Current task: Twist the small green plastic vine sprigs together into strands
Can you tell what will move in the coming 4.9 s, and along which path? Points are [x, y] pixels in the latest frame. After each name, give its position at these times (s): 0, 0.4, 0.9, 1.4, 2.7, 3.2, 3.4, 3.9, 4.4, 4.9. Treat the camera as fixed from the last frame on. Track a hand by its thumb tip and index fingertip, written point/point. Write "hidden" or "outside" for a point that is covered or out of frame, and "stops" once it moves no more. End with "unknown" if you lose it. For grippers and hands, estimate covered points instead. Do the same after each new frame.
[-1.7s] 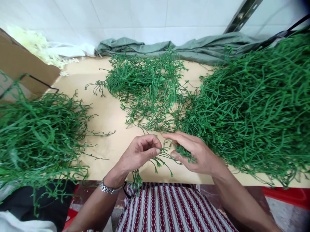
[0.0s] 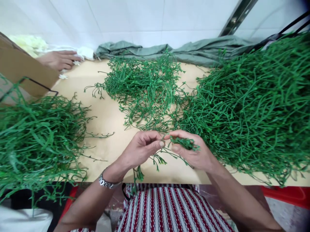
branched green plastic vine stem: [155, 155] [155, 157] [143, 152] [137, 148] [146, 151] [150, 152] [152, 152] [156, 154] [144, 155] [144, 159]
small bunch of green sprigs: [184, 143] [174, 148] [183, 167] [238, 129] hidden hidden hidden hidden hidden hidden
left hand: [168, 142]/[162, 149] [168, 141]/[165, 143] [149, 130]/[145, 133] [142, 129]/[141, 134] [151, 133]/[149, 136] unknown
right hand: [170, 147]/[165, 140] [161, 153]/[160, 150] [168, 164]/[177, 170] [218, 126]/[213, 116] [190, 133]/[194, 112] [191, 126]/[197, 108] [196, 127]/[199, 113] [151, 154]/[147, 136] [153, 148]/[147, 147] [153, 151]/[145, 148]

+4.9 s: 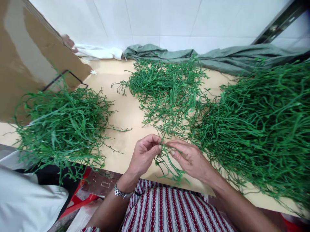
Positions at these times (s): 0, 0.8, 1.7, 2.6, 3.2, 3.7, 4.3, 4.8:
branched green plastic vine stem: [164, 157] [179, 155] [179, 189] [182, 203] [177, 186] [170, 183] [173, 150] [171, 153]
left hand: [164, 146]/[162, 145] [174, 149]/[175, 154] [170, 179]/[172, 189] [168, 191]/[175, 206] [176, 178]/[176, 190] [171, 166]/[173, 181] [179, 148]/[175, 151] [176, 156]/[171, 154]
right hand: [173, 151]/[165, 146] [178, 164]/[176, 157] [188, 183]/[192, 195] [203, 195]/[213, 210] [190, 183]/[205, 193] unknown

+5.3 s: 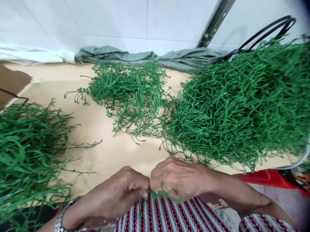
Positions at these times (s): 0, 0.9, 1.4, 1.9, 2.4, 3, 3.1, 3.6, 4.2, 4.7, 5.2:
branched green plastic vine stem: [149, 193] [137, 149] [136, 148] [132, 146] [98, 149] outside outside outside hidden hidden hidden
small bunch of green sprigs: [167, 193] [149, 151] [149, 155] [148, 153] [146, 168] [164, 154] [161, 154] [163, 159] [202, 130] hidden hidden
branched green plastic vine sprig: hidden hidden hidden hidden hidden hidden hidden hidden [138, 127] [137, 131] [134, 144]
left hand: [146, 190]/[137, 201] [140, 151]/[140, 157] [142, 150]/[142, 152] [138, 148]/[138, 152] [101, 140]/[100, 150] outside outside outside [143, 128]/[141, 127] [127, 128]/[128, 134] [125, 139]/[128, 141]
right hand: [165, 186]/[162, 194] [139, 162]/[140, 153] [139, 162]/[139, 160] [143, 155]/[141, 157] [146, 169]/[148, 173] [157, 157]/[154, 155] [156, 158]/[152, 156] [159, 160]/[154, 161] [190, 130]/[188, 121] [192, 119]/[192, 108] [199, 128]/[190, 120]

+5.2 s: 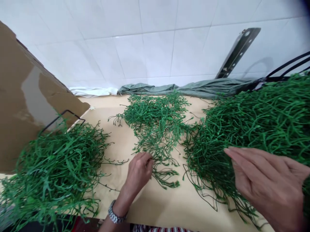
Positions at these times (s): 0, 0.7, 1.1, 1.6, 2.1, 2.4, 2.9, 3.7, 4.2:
branched green plastic vine sprig: [159, 168] [142, 147] [113, 146] [113, 147] [148, 174] [156, 175] [163, 180] [161, 188] [162, 192]
loose tangle of green vine sprigs: [167, 179] [164, 173] [143, 173] [140, 180] [156, 193] [158, 195] [163, 200] [164, 206] [164, 208]
left hand: [151, 160]/[154, 163] [131, 146]/[134, 150] [109, 151]/[107, 153] [115, 159]/[112, 158] [143, 171]/[144, 176] [148, 177]/[152, 181] [157, 180]/[159, 181] [157, 179]/[162, 175] [159, 184]/[164, 190]
right hand: [232, 162]/[221, 152] [164, 150]/[163, 145] [169, 147]/[169, 146] [157, 157]/[153, 155] [167, 165]/[161, 142] [162, 176]/[153, 163] [166, 178]/[161, 168] [168, 190]/[161, 188] [168, 187]/[158, 178]

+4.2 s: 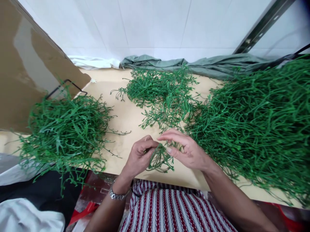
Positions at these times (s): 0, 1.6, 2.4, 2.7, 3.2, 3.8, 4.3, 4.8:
branched green plastic vine sprig: [160, 153] [166, 167] [168, 159] [168, 156] [174, 156] [173, 156] [171, 151] [173, 144]
loose tangle of green vine sprigs: [161, 164] [161, 176] [163, 169] [164, 166] [172, 165] [172, 166] [176, 165] [178, 165]
left hand: [158, 148]/[162, 152] [161, 164]/[164, 169] [168, 161]/[169, 162] [167, 151]/[172, 158] [167, 151]/[171, 156] [165, 146]/[168, 151] [168, 143]/[171, 144] [168, 146]/[173, 143]

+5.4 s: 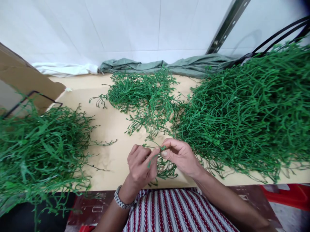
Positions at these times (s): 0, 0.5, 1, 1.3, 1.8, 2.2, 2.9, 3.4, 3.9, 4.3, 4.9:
branched green plastic vine sprig: [160, 151] [161, 154] [166, 164] [167, 167] [165, 162] [164, 160] [164, 173] [156, 152] [154, 149] [153, 149] [156, 152]
loose tangle of green vine sprigs: [166, 170] [166, 171] [166, 176] [164, 181] [167, 179] [168, 177] [169, 181] [157, 182] stops
left hand: [155, 154]/[162, 151] [155, 156]/[163, 151] [164, 161]/[169, 161] [170, 169]/[167, 168] [166, 160]/[166, 160] [161, 158]/[164, 159] [151, 164]/[158, 170] [158, 146]/[159, 147] [150, 143]/[150, 140] [151, 146]/[149, 147] [152, 148]/[152, 146]
right hand: [160, 152]/[160, 152] [161, 153]/[162, 152] [173, 164]/[174, 166] [170, 163]/[174, 167] [165, 161]/[166, 157] [166, 158]/[169, 158] [183, 169]/[191, 175] [221, 116]/[218, 114] [218, 125]/[213, 116] [152, 147]/[149, 143] [159, 150]/[154, 145]

